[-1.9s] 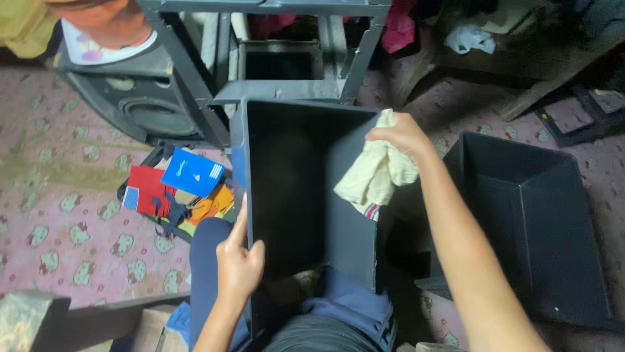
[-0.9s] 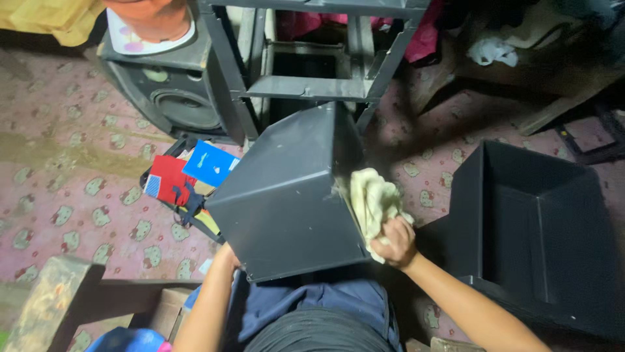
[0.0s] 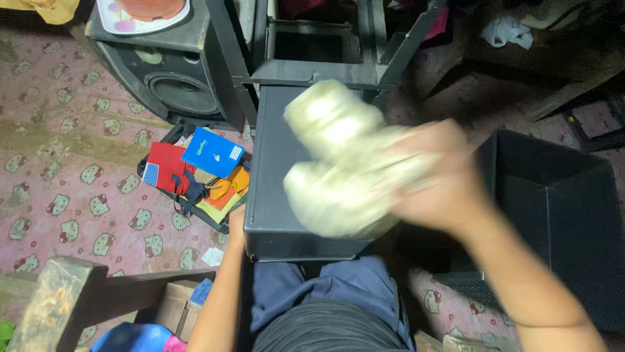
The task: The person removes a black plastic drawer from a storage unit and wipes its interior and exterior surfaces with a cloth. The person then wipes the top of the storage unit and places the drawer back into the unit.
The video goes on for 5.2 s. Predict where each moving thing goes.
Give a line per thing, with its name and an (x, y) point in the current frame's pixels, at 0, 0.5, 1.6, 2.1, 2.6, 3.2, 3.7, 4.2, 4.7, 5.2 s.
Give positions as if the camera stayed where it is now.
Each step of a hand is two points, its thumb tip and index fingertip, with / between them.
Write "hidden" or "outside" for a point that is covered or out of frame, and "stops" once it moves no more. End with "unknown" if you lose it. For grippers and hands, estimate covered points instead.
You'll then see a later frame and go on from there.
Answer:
black plastic drawer: (298, 181) (314, 178) (299, 213) (283, 232) (277, 229) (273, 213) (271, 218) (275, 213) (304, 209) (305, 212)
pale yellow cloth: (347, 161) (327, 113) (267, 118) (301, 214) (185, 253) (221, 239) (272, 237) (233, 247) (224, 249) (231, 222)
left hand: (254, 207)/(260, 206) (259, 211)/(263, 204) (239, 260)/(242, 260) (239, 269)/(239, 273) (236, 263)/(238, 266) (231, 257)/(231, 263) (233, 268)/(234, 273) (236, 261)/(237, 265) (249, 244)/(252, 245) (254, 256)/(256, 261)
right hand: (389, 185)/(405, 151) (321, 101)/(341, 84) (258, 120)/(274, 106) (304, 206)/(315, 188) (205, 292)/(185, 275) (235, 262)/(222, 243) (300, 252)/(277, 239) (260, 266)/(240, 248) (224, 263)/(212, 246) (228, 250)/(221, 239)

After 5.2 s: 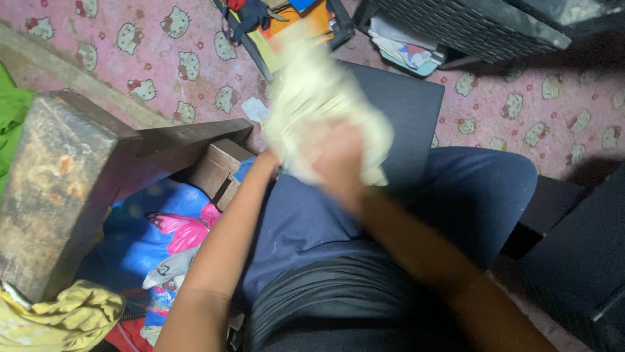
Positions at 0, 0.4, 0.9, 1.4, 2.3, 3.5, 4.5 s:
black plastic drawer: (381, 122) (356, 122) (355, 100) (401, 139) outside (598, 140) (539, 122)
pale yellow cloth: (317, 110) (454, 80) (492, 79) (525, 224) outside outside outside
left hand: (302, 146)/(301, 151) (297, 151)/(299, 153) (258, 134)/(247, 123) (297, 241)/(285, 195) (581, 98)/(564, 52) (528, 115)/(506, 79) outside
right hand: (300, 145)/(298, 128) (456, 86)/(467, 84) (518, 66)/(502, 56) (555, 184)/(523, 189) outside outside outside

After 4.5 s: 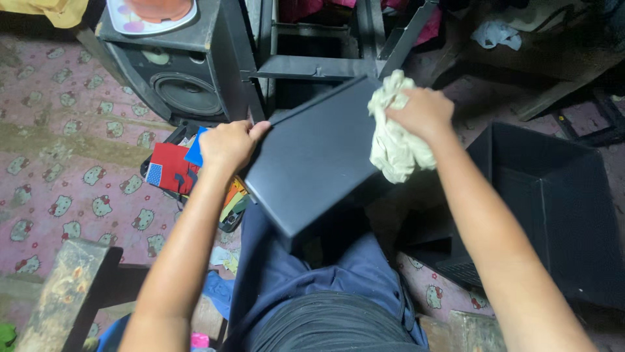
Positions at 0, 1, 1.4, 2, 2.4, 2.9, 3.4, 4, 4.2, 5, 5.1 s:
black plastic drawer: (317, 161) (319, 169) (303, 173) (328, 177) (345, 174) (336, 173) (349, 164) (352, 175) stops
pale yellow cloth: (395, 135) (428, 161) (373, 149) (415, 142) (293, 148) (417, 142) (298, 142) (312, 154) (321, 152) (306, 151) (336, 146)
left hand: (270, 124)/(252, 132) (262, 104)/(247, 117) (208, 83)/(235, 117) (246, 93)/(242, 123) (235, 84)/(263, 112) (255, 88)/(260, 117) (250, 84)/(265, 118) (256, 89)/(268, 121) (257, 91)/(267, 118) (241, 86)/(275, 112) (247, 84)/(271, 118)
right hand: (385, 114)/(400, 91) (415, 138)/(416, 119) (356, 149)/(347, 131) (393, 121)/(398, 113) (263, 149)/(260, 134) (396, 118)/(403, 112) (277, 140)/(272, 125) (286, 148)/(289, 139) (300, 147)/(294, 130) (282, 144)/(275, 128) (315, 137)/(313, 121)

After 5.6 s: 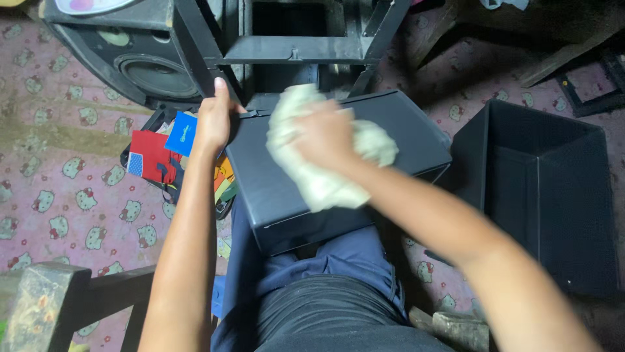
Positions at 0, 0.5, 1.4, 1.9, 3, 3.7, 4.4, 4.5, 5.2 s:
black plastic drawer: (334, 168) (329, 172) (317, 169) (299, 146) (303, 201) (293, 151) (294, 147) (294, 145) (289, 150)
pale yellow cloth: (320, 152) (418, 130) (522, 192) (562, 95) (404, 98) (354, 104) (345, 106) (400, 107) (307, 149)
left hand: (219, 81)/(241, 115) (238, 86)/(242, 112) (379, 99)/(348, 109) (321, 46)/(291, 72) (220, 39)/(232, 81) (233, 73)/(224, 84) (237, 83)/(237, 97) (237, 83)/(235, 94) (259, 80)/(246, 90)
right hand: (292, 138)/(294, 129) (395, 103)/(409, 94) (551, 163)/(538, 149) (622, 61)/(603, 45) (391, 130)/(393, 101) (343, 129)/(331, 100) (352, 121)/(328, 86) (381, 106)/(360, 77) (306, 162)/(269, 124)

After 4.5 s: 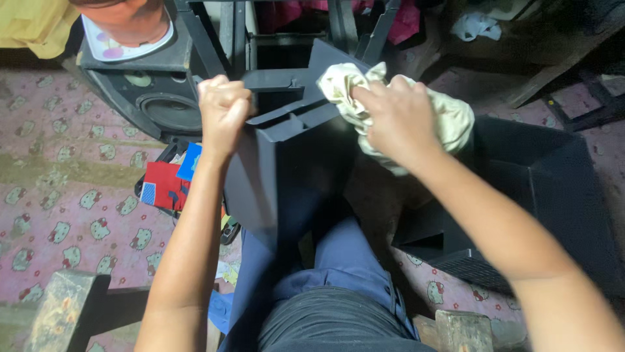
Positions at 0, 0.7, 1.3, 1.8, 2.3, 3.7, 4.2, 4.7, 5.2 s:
black plastic drawer: (298, 156) (293, 161) (301, 156) (303, 145) (296, 140) (297, 171) (299, 170) (307, 159) (301, 165)
pale yellow cloth: (391, 117) (310, 154) (262, 156) (271, 163) (320, 187) (318, 128) (358, 130) (417, 136) (404, 156)
left hand: (247, 104)/(245, 115) (266, 101)/(254, 110) (271, 105)/(266, 103) (271, 107)/(260, 109) (232, 97)/(227, 109) (237, 109)/(231, 120) (263, 122)/(250, 128) (318, 92)/(295, 105) (322, 104)/(298, 112)
right hand: (374, 118)/(353, 95) (309, 166)/(276, 134) (295, 188)/(275, 149) (288, 196)/(270, 153) (357, 203)/(335, 174) (317, 161)/(313, 134) (359, 155)/(355, 125) (422, 135)/(420, 112) (413, 153)/(395, 128)

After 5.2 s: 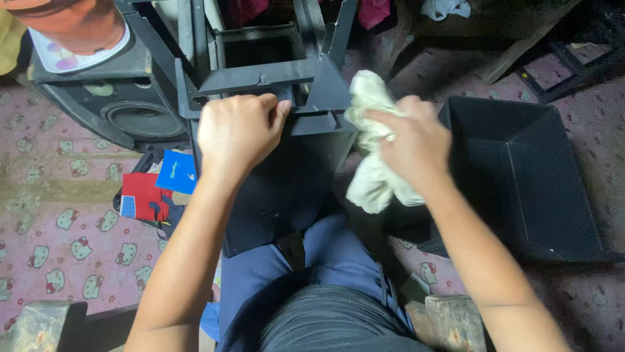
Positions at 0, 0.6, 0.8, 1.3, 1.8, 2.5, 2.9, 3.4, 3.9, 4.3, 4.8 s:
black plastic drawer: (273, 166) (266, 162) (262, 158) (252, 158) (218, 162) (255, 157) (285, 195) (295, 190) (288, 188) (295, 185) (291, 189)
pale yellow cloth: (379, 147) (365, 136) (373, 133) (362, 141) (258, 102) (320, 128) (299, 182) (228, 169) (329, 139) (203, 176) (372, 145)
left hand: (287, 102)/(265, 112) (265, 100)/(249, 106) (253, 96)/(238, 105) (231, 95)/(219, 108) (152, 106)/(142, 130) (140, 202)/(159, 201) (145, 228)/(178, 210) (173, 215)/(192, 227) (179, 212)/(196, 222) (185, 214)/(203, 219) (188, 212)/(202, 219)
right hand: (387, 142)/(367, 119) (374, 139)/(356, 116) (378, 139)/(364, 110) (370, 132)/(354, 107) (271, 139)/(234, 109) (308, 119)/(308, 75) (258, 200)/(261, 179) (172, 175)/(173, 164) (298, 136)/(312, 104) (169, 185)/(157, 160) (337, 142)/(350, 126)

